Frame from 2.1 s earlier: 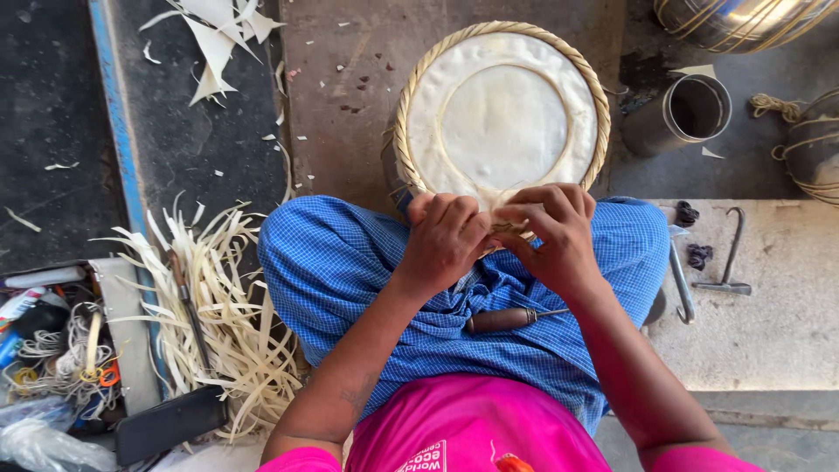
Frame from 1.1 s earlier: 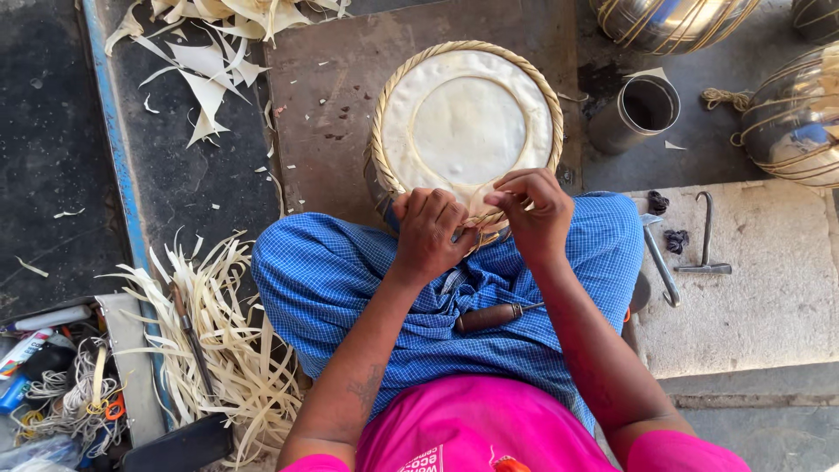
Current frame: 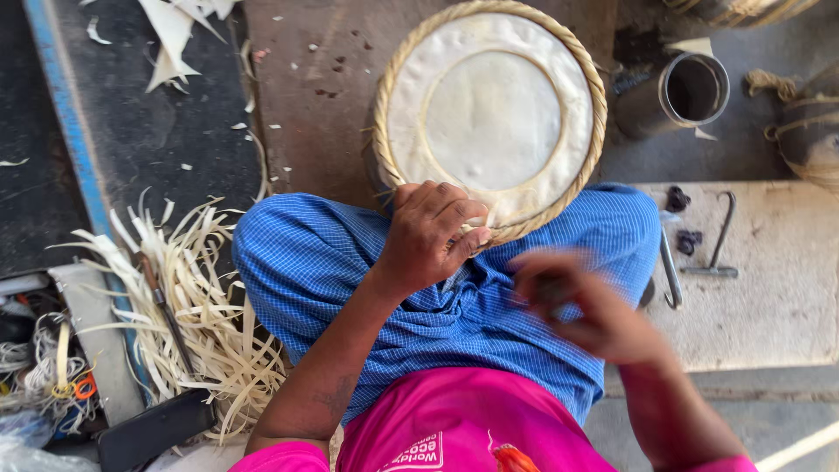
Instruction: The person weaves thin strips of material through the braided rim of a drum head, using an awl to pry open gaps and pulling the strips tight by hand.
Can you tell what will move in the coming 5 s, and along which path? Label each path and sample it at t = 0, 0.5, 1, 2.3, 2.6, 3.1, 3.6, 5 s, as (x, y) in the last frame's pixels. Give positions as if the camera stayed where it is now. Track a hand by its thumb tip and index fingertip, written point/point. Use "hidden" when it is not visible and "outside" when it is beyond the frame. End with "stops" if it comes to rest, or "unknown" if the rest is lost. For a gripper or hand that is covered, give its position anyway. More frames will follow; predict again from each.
awl with dark wooden handle: (551, 288) (622, 224) (593, 243) (612, 278) (601, 288) (534, 298) (509, 289) (515, 293)
thin pale lacing strip: (476, 223) hidden hidden (496, 207) (496, 207) (496, 207) hidden (493, 222)
left hand: (488, 233)/(481, 215) (488, 233)/(480, 221) (487, 235)/(479, 223) (487, 246)/(479, 236) (488, 247)/(477, 238) (497, 243)/(488, 236) (514, 216)/(510, 202) (486, 224)/(478, 218)
right hand: (546, 322)/(549, 307) (688, 214)/(703, 179) (657, 272)/(633, 226) (607, 304)/(578, 259) (602, 314)/(582, 271) (554, 323)/(551, 274) (511, 307)/(499, 274) (499, 294)/(506, 265)

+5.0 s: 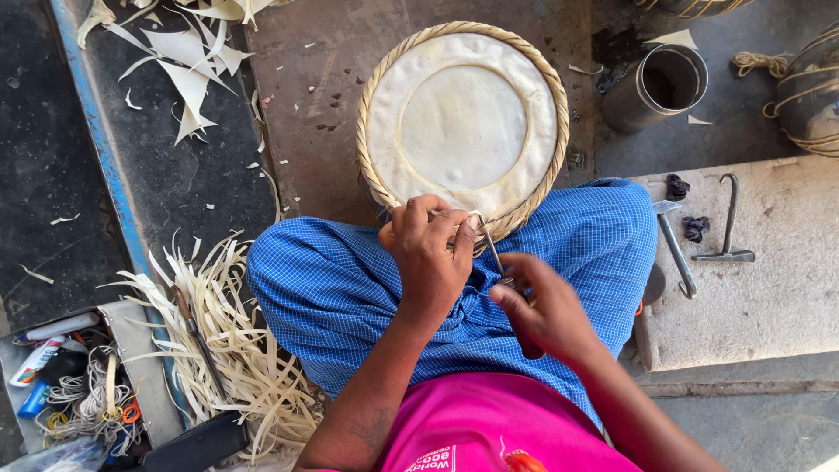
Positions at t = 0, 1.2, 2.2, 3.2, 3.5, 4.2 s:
awl with dark wooden handle: (509, 285) (498, 283) (549, 358) (544, 358) (568, 332) (496, 137)
thin pale lacing strip: (477, 218) (476, 215) (476, 235) (492, 253) stops
left hand: (474, 221)/(467, 217) (488, 226)/(479, 221) (472, 239)/(470, 219) (481, 244)/(477, 232) (478, 248)/(479, 225) (482, 250)/(478, 238)
right hand: (495, 288)/(502, 260) (481, 292)/(489, 274) (490, 251)/(493, 243) (539, 364)/(540, 337) (585, 360)/(572, 323) (555, 133)/(567, 94)

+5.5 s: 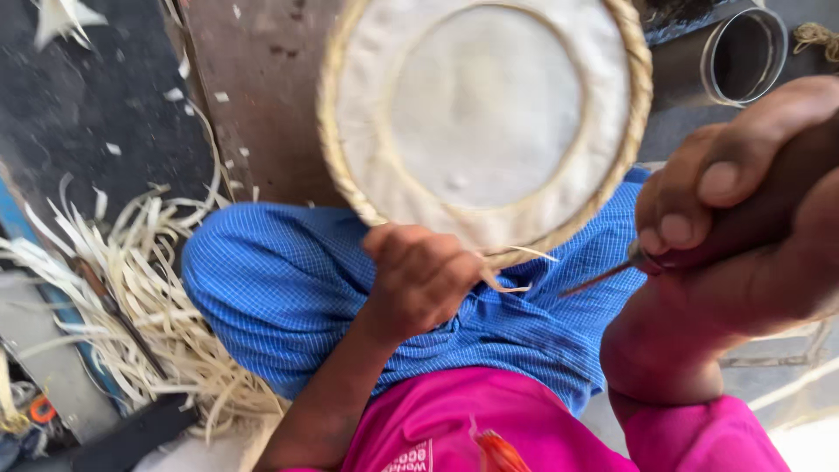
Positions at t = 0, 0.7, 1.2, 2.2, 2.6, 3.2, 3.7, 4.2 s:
awl with dark wooden handle: (728, 220) (558, 188) (524, 183) (655, 299) (639, 309) (570, 321) (522, 309) (507, 288)
thin pale lacing strip: (502, 285) (502, 285) (502, 285) (502, 285) (502, 285) (502, 285) (502, 285) (529, 245)
left hand: (479, 265)/(476, 261) (492, 274)/(489, 272) (492, 274)/(490, 269) (485, 269)/(490, 263) (486, 273)/(490, 258) (492, 261)/(491, 255) (507, 254)/(501, 249) (541, 218)/(554, 216)
right hand: (696, 206)/(716, 163) (628, 158)/(646, 115) (564, 163)/(598, 111) (689, 333)/(632, 277) (665, 356)/(633, 300) (560, 351)/(573, 313) (521, 327)/(501, 284) (488, 297)/(482, 265)

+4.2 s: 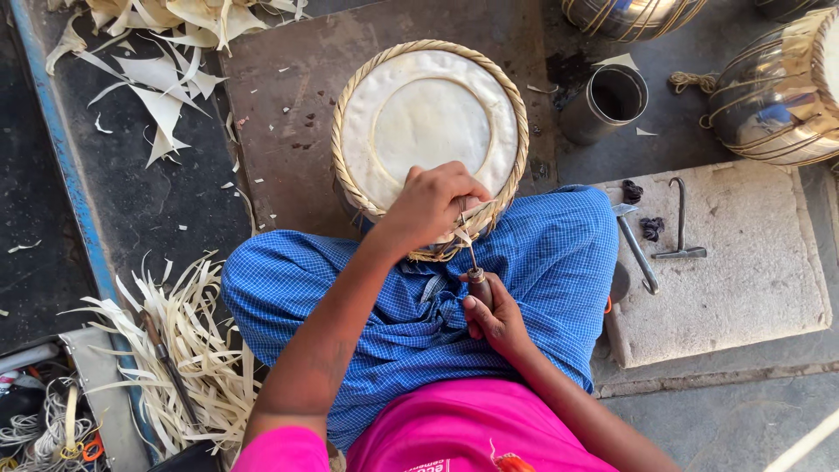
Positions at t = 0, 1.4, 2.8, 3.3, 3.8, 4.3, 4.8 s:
awl with dark wooden handle: (478, 283) (481, 285) (522, 332) (496, 333) (496, 333) (496, 333) (497, 344)
thin pale lacing strip: (469, 220) (464, 232) (466, 243) (458, 247) (467, 244) (478, 254) (452, 173)
left hand: (473, 202)/(483, 201) (457, 226)/(449, 220) (470, 229)/(463, 201) (440, 227)/(444, 213) (443, 244)/(450, 219) (456, 245)/(452, 225) (443, 177)/(431, 163)
right hand: (467, 297)/(463, 279) (479, 299)/(466, 286) (517, 366)/(504, 341) (476, 263)/(479, 243) (487, 249)/(489, 255) (517, 264)/(520, 293) (527, 371)/(518, 341)

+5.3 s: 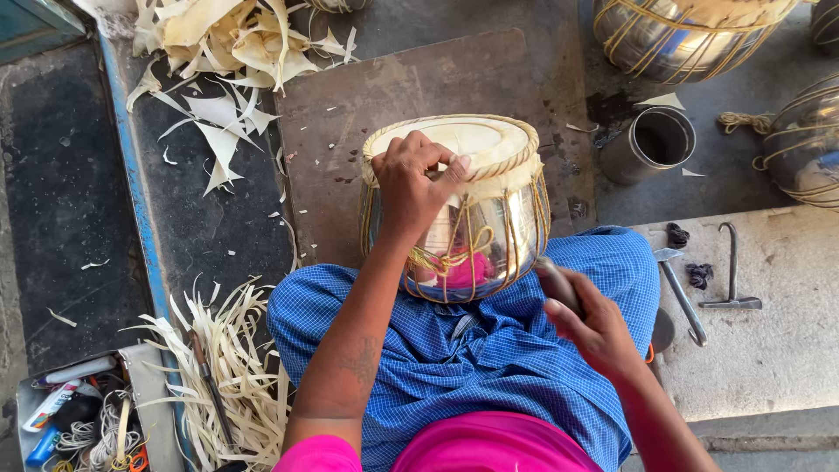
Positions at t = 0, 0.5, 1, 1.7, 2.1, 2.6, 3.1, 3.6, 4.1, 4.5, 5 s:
metal drum with white head and braided rim: (456, 203) (447, 189) (437, 190) (444, 185) (448, 193) (440, 197) (436, 200) (439, 199) (442, 198) stops
awl with dark wooden handle: (556, 283) (529, 246) (518, 244) (494, 269) (504, 271) (504, 271) (504, 271) (504, 271) (504, 271) (498, 255) (486, 249)
thin pale lacing strip: hidden hidden hidden (479, 202) (484, 220) (471, 209) (477, 211) (476, 212) (463, 202) (460, 199) hidden
left hand: (472, 160)/(454, 163) (468, 165)/(455, 167) (460, 163)/(448, 168) (469, 202)/(459, 196) (478, 214)/(472, 209) (460, 210)/(470, 192) (467, 209)/(456, 206) (470, 207)/(460, 207) (478, 209)/(461, 188) (477, 211)/(460, 189) (440, 190)/(440, 170)
right hand: (551, 303)/(545, 271) (532, 267)/(534, 230) (529, 257)/(519, 230) (483, 287)/(497, 249) (522, 233)/(515, 228) (486, 214)/(486, 209) (495, 209)/(502, 205) (528, 243)/(532, 237) (484, 194)/(488, 149) (493, 266)/(512, 226) (500, 286)/(504, 239)

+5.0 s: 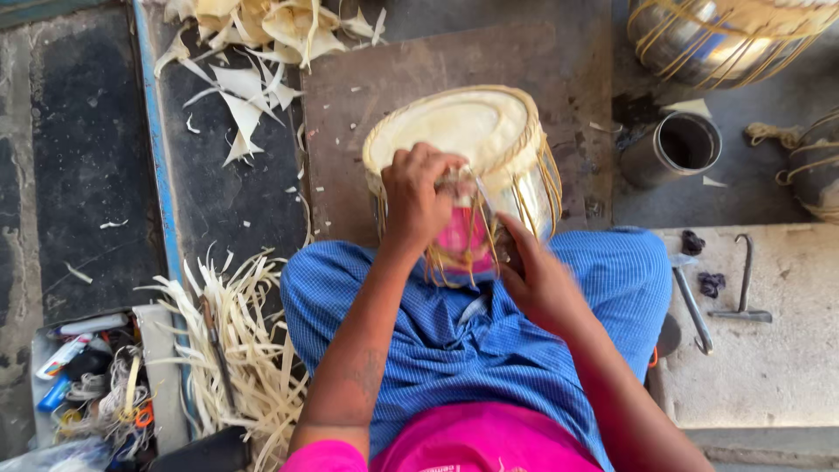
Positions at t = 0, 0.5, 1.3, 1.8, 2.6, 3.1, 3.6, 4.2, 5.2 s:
metal drum with white head and braided rim: (461, 181) (485, 173) (486, 178) (481, 172) (475, 155) (474, 161) (472, 164) (477, 179) (492, 183)
awl with dark wooden handle: (503, 240) (540, 256) (595, 280) (568, 245) (553, 222) (553, 216) (542, 223) (515, 234) (516, 253)
left hand: (461, 179)/(462, 159) (501, 198)/(503, 180) (523, 173)/(518, 166) (493, 146)/(487, 144) (525, 167)/(485, 143) (520, 161)/(482, 142) (513, 166)/(474, 151) (505, 185)/(486, 178) (512, 207)/(506, 206)
right hand: (516, 277)/(523, 231) (520, 225)/(541, 217) (587, 272)/(584, 263) (559, 262)/(571, 222) (544, 240)/(552, 200) (544, 235)/(549, 202) (546, 232)/(538, 205) (503, 267)/(517, 210) (496, 299)/(519, 247)

